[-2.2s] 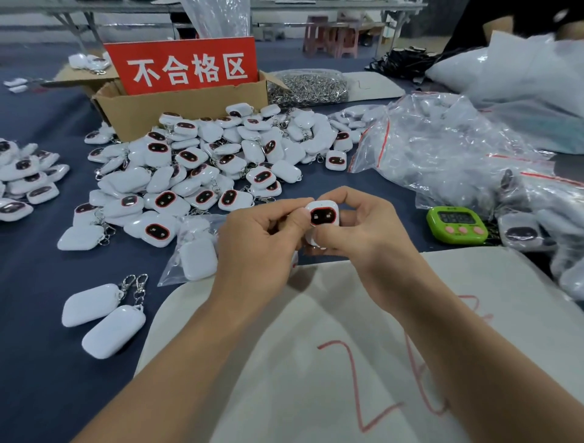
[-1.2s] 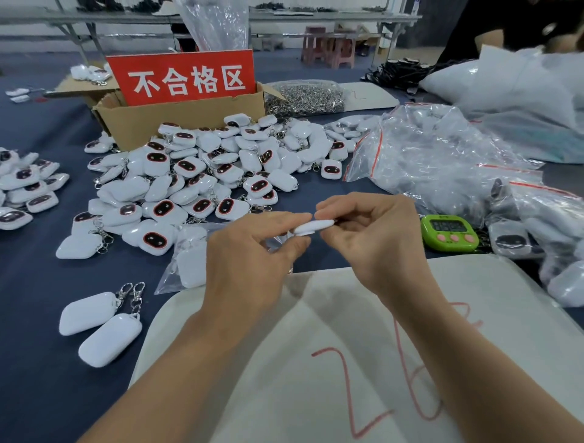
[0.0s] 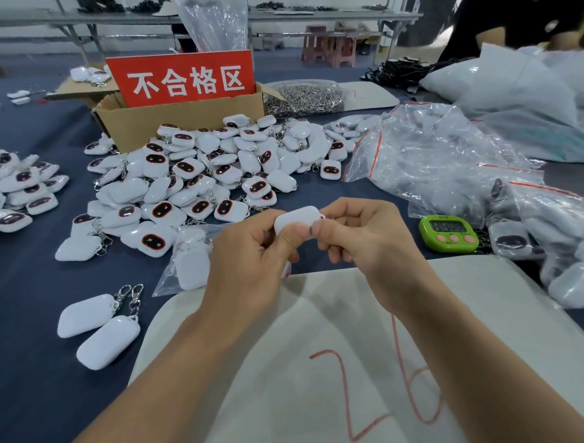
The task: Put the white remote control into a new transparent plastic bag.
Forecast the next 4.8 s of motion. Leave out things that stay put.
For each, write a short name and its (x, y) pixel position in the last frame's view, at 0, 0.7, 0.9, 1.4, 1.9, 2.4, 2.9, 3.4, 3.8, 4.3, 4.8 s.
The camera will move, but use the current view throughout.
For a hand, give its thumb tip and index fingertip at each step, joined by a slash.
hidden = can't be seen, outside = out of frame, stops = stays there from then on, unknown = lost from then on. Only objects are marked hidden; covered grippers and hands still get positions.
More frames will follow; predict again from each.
white keychain remote: (297, 221) (299, 220) (299, 224) (317, 228) (303, 219) (271, 233) (237, 248) hidden hidden hidden hidden
white keychain remote: (255, 187) (255, 187) (255, 187) (255, 187) (255, 187) (255, 187) (255, 187) (291, 186) (288, 188) (319, 232) (314, 224)
small transparent zip bag: (210, 260) (210, 260) (210, 260) (228, 252) (223, 244) (230, 243) (236, 251) (218, 248) stops
left hand: (303, 214)/(303, 242) (294, 212)/(301, 211) (282, 202)/(295, 228) (302, 241)/(277, 254) (284, 236)/(277, 253) (291, 231)/(286, 246) (301, 256)/(298, 263) (260, 242)/(269, 243) (272, 239)/(280, 239) (272, 243)/(279, 244) (314, 248)/(310, 252)
right hand: (311, 229)/(316, 234) (319, 205)/(314, 221) (307, 228)/(304, 232) (327, 229)/(325, 230) (309, 217)/(308, 221) (289, 245)/(278, 258) (310, 201)/(292, 172) (308, 201)/(294, 186) (295, 216)/(283, 186) (330, 243)/(301, 216) (315, 220)/(313, 207)

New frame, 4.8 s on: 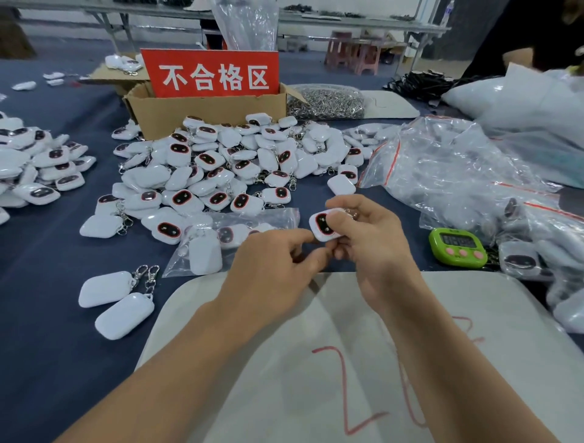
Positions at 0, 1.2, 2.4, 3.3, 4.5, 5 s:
white keychain remote: (328, 224) (315, 236) (316, 234) (320, 222) (317, 220) (314, 220)
left hand: (325, 247)/(320, 251) (307, 233)/(326, 224) (308, 224)/(318, 223) (303, 228)/(308, 213) (311, 233)/(312, 203) (303, 216)/(300, 214)
right hand: (328, 221)/(327, 208) (315, 238)/(308, 237) (317, 251)/(310, 237) (327, 233)/(323, 217) (327, 209)/(326, 230) (323, 216)/(327, 229)

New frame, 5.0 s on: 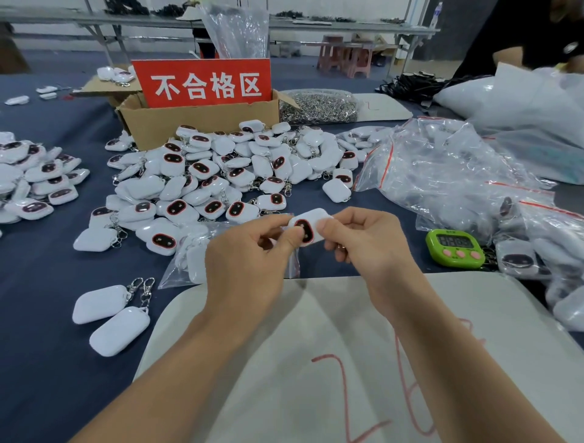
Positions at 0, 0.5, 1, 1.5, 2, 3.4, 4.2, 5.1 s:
white keychain remote: (309, 227) (309, 234) (296, 230) (261, 260) (261, 260) hidden hidden hidden
white keychain remote: (337, 190) (337, 190) (337, 190) (337, 190) (326, 196) (314, 237) (307, 234) (315, 230)
left hand: (298, 223)/(296, 221) (286, 237)/(279, 256) (277, 227)/(274, 250) (201, 189)/(238, 213) (200, 200)/(216, 218) (309, 233)/(308, 226) (302, 227)/(295, 238) (305, 239)/(299, 228)
right hand: (318, 222)/(323, 235) (319, 225)/(327, 245) (304, 221)/(313, 246) (343, 214)/(327, 215) (330, 204)/(325, 192) (321, 233)/(303, 230) (307, 247)/(297, 231) (323, 232)/(316, 225)

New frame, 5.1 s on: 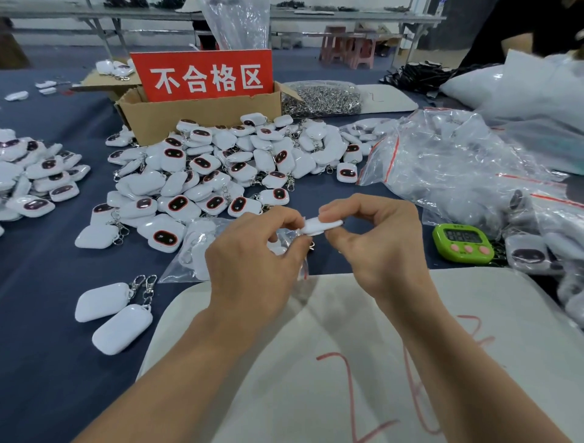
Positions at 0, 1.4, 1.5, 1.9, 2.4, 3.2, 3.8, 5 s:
white keychain remote: (319, 226) (312, 222) (310, 223) (321, 222) (327, 224) (276, 266) (276, 266) hidden
white keychain remote: (274, 196) (274, 196) (274, 196) (274, 196) (274, 196) (274, 196) (272, 196) (345, 217)
left hand: (309, 235)/(303, 224) (312, 234)/(313, 220) (311, 233)/(309, 219) (321, 239)/(313, 196) (311, 240)/(287, 245) (183, 203)/(209, 199) (169, 205)/(195, 193) (261, 222)/(282, 217)
right hand: (327, 227)/(321, 220) (325, 220)/(317, 220) (324, 222)/(315, 222) (329, 213)/(323, 235) (336, 221)/(338, 222) (358, 212)/(341, 203) (292, 200)/(268, 185) (344, 222)/(341, 212)

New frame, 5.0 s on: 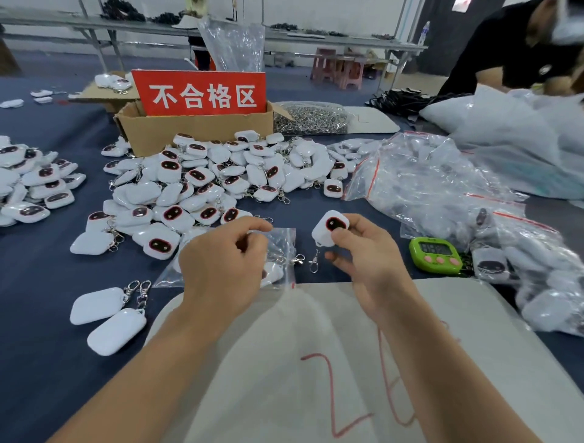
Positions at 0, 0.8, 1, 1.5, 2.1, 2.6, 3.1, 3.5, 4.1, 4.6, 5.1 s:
white keychain remote: (329, 228) (317, 235) (321, 233) (335, 230) (331, 229) (310, 239) (304, 231) (298, 234) (264, 241) hidden hidden
white keychain remote: (333, 188) (333, 188) (333, 188) (333, 188) (333, 188) (333, 188) (333, 188) (333, 188) (333, 188) (333, 188) (331, 211)
left hand: (253, 232)/(273, 228) (251, 234)/(273, 233) (251, 236)/(273, 233) (253, 236)/(274, 234) (255, 235)/(276, 234) (296, 251)/(297, 216) (288, 252)/(294, 213) (282, 228)/(283, 218) (270, 227)/(268, 241) (290, 262)/(286, 264) (281, 255)/(285, 266)
right hand: (329, 233)/(326, 224) (314, 234)/(312, 230) (317, 232)/(310, 225) (326, 230)/(324, 222) (321, 243)/(312, 216) (316, 247)/(308, 238) (300, 246)/(295, 232) (305, 230)/(305, 250) (288, 251)/(271, 247) (340, 231)/(322, 219) (306, 206)/(322, 181)

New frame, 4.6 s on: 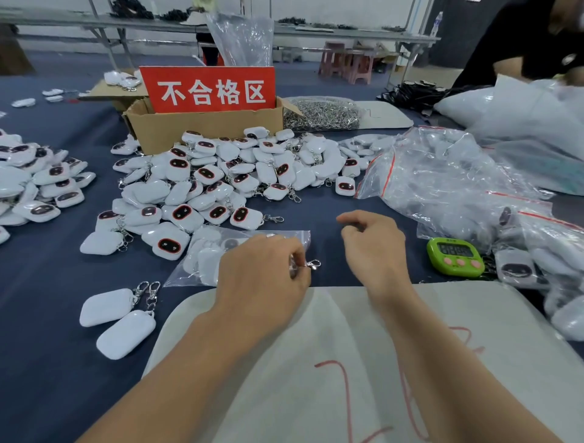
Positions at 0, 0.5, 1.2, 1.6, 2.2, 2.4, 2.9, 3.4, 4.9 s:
white keychain remote: (345, 186) (343, 211) (339, 249) (331, 234) (308, 229) (311, 234) (301, 239) (308, 239) (323, 234)
left hand: (302, 263)/(298, 265) (293, 257)/(297, 268) (293, 262)/(302, 262) (297, 247)/(307, 233) (297, 233)/(298, 206) (301, 236)/(307, 208) (290, 229)/(293, 216) (295, 233)/(300, 213) (302, 255)/(287, 251)
right hand: (354, 230)/(335, 218) (318, 204)/(334, 178) (351, 265)/(327, 240) (332, 256)/(334, 227) (311, 235)/(295, 219) (314, 237)/(299, 223) (310, 247)/(289, 230) (308, 258)/(294, 233) (321, 224)/(331, 219)

